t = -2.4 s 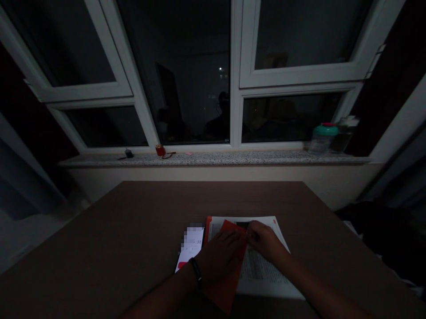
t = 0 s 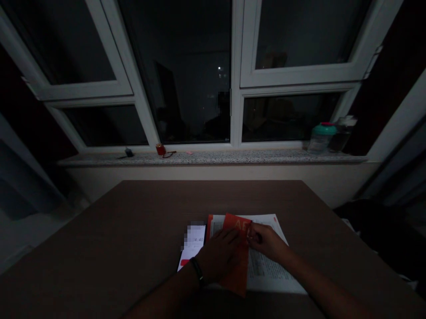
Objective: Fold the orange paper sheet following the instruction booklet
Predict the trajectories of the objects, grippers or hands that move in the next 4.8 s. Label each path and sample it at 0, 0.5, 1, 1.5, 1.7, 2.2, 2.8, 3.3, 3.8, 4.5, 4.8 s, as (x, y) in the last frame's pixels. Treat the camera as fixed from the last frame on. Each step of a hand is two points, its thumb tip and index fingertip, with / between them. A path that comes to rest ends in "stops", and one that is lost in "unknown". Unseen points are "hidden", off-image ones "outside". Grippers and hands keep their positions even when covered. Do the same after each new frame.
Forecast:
orange paper sheet: (234, 253) (234, 248) (235, 244) (235, 241) (235, 242) (233, 236) (234, 235) (244, 236) (245, 236) (243, 242) (244, 240)
small pink paper cutter: (250, 237) (250, 234) (250, 232) (251, 243) (250, 235) (250, 236) (253, 236) (254, 233) (256, 231) (254, 226) (256, 226)
left hand: (238, 260)/(245, 241) (239, 260)/(243, 239) (238, 259)/(242, 237) (236, 261)/(241, 237) (237, 259)/(243, 239) (235, 256)/(240, 236) (238, 259)/(241, 237) (232, 250)/(235, 241) (231, 248)/(235, 238) (245, 269)/(249, 237) (248, 273)/(250, 237)
right hand: (252, 240)/(256, 241) (251, 235)/(254, 238) (252, 236)/(254, 239) (251, 246)/(255, 246) (251, 238)/(255, 240) (251, 243)/(256, 244) (255, 239)/(257, 240) (256, 235)/(257, 237) (257, 233)/(257, 235) (252, 226)/(259, 232) (254, 230)/(258, 229)

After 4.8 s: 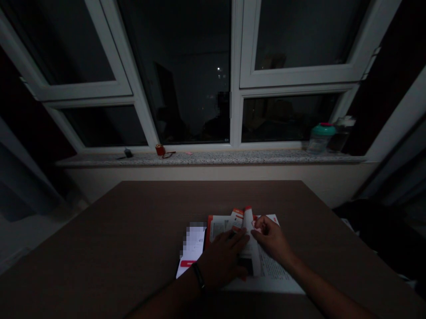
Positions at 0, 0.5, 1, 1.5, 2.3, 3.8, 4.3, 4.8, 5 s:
orange paper sheet: (244, 241) (237, 237) (234, 241) (238, 237) (240, 238) (242, 239) (247, 243) stops
small pink paper cutter: (256, 227) (263, 231) (265, 230) (267, 226) (260, 221) (256, 228) (253, 234) stops
left hand: (248, 274)/(251, 238) (236, 252)/(233, 232) (229, 253)/(240, 238) (231, 253)/(239, 240) (239, 262)/(242, 239) (237, 258)/(240, 236) (242, 262)/(245, 242) (241, 256)/(239, 234) (237, 257)/(239, 236)
right hand: (254, 231)/(259, 229) (262, 236)/(263, 232) (262, 232)/(260, 228) (263, 224)/(262, 225) (260, 223)/(260, 223) (255, 234)/(250, 224) (254, 241)/(245, 228) (250, 241)/(243, 228) (253, 240)/(245, 229)

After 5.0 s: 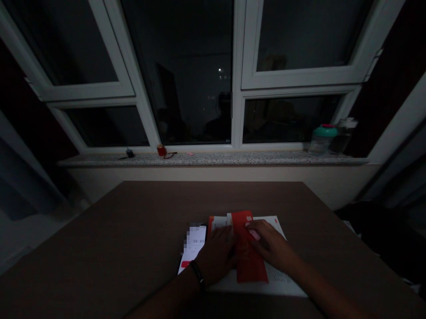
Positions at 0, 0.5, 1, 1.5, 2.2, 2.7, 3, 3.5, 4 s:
left hand: (238, 258)/(240, 237) (239, 251)/(235, 232) (239, 248)/(234, 233) (238, 250)/(235, 234) (237, 249)/(235, 237) (239, 250)/(234, 240) (236, 249)/(234, 247) stops
right hand: (254, 241)/(246, 230) (257, 243)/(248, 232) (255, 244)/(246, 233) (254, 244)/(245, 233) (254, 245)/(244, 233) (254, 245)/(244, 234) (255, 237)/(249, 231) (257, 236)/(255, 232) (259, 238)/(255, 231)

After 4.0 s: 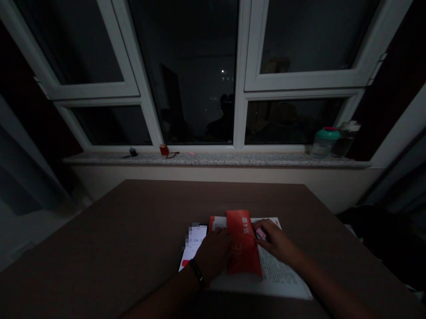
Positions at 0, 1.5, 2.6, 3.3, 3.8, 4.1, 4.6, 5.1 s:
small pink paper cutter: (261, 233) (259, 234) (257, 231) (257, 236) (254, 240) (254, 240) (252, 236) (254, 234)
left hand: (236, 251)/(234, 246) (239, 257)/(234, 248) (238, 258)/(232, 248) (237, 255)/(234, 248) (233, 257)/(233, 243) (234, 250)/(235, 246) (234, 254)/(239, 242) (246, 269)/(247, 248)
right hand: (259, 239)/(255, 232) (259, 246)/(254, 231) (257, 241)/(253, 227) (258, 248)/(250, 234) (257, 246)/(249, 238) (255, 245)/(248, 238) (257, 246)/(245, 232) (255, 246)/(248, 229)

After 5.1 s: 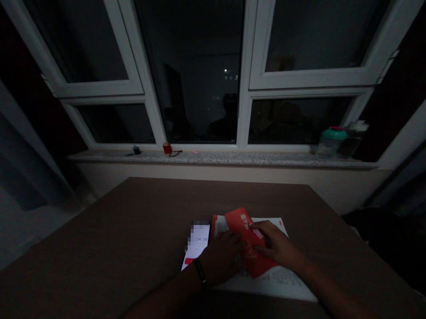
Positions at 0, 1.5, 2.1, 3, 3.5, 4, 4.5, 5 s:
orange paper sheet: (248, 243) (251, 244) (248, 246) (245, 243) (240, 240) (236, 237) stops
small pink paper cutter: (257, 233) (255, 236) (252, 242) (249, 236) (255, 231) (257, 235) (254, 235) (252, 238)
left hand: (249, 268)/(250, 247) (243, 259)/(243, 246) (239, 252)/(238, 237) (238, 252)/(239, 236) (237, 252)/(239, 243) (237, 253)/(239, 238) (242, 259)/(244, 240) (246, 266)/(245, 240)
right hand: (258, 245)/(251, 228) (258, 241)/(251, 234) (255, 249)/(245, 239) (254, 240)/(247, 241) (259, 235)/(256, 235) (257, 236)/(259, 238) (255, 234)/(256, 234) (253, 243)/(259, 242)

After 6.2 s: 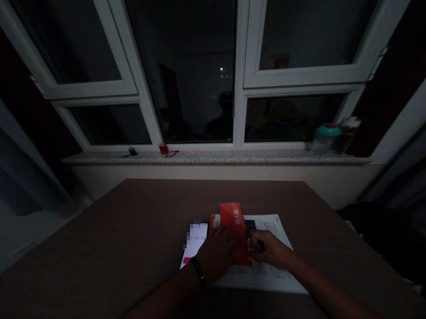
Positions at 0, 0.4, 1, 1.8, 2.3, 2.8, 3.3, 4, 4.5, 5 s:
orange paper sheet: (234, 234) (234, 235) (234, 235) (234, 235) (235, 236) (233, 238) (234, 247) stops
small pink paper cutter: (250, 245) (249, 245) (250, 240) (250, 239) (251, 236) (250, 235) (252, 234) (249, 231) (250, 238) (250, 234)
left hand: (237, 254)/(242, 237) (225, 251)/(236, 239) (224, 261)/(235, 239) (234, 259)/(237, 242) (239, 262)/(245, 244) (243, 268)/(245, 249) (245, 272)/(248, 250) (245, 276)/(249, 254) stops
right hand: (252, 254)/(259, 251) (253, 255)/(259, 250) (251, 247)/(257, 244) (254, 248)/(258, 246) (254, 245)/(254, 241) (254, 241)/(254, 241) (252, 238)/(255, 239) (252, 235)/(254, 236) (253, 241)/(256, 241) (252, 238)/(255, 237)

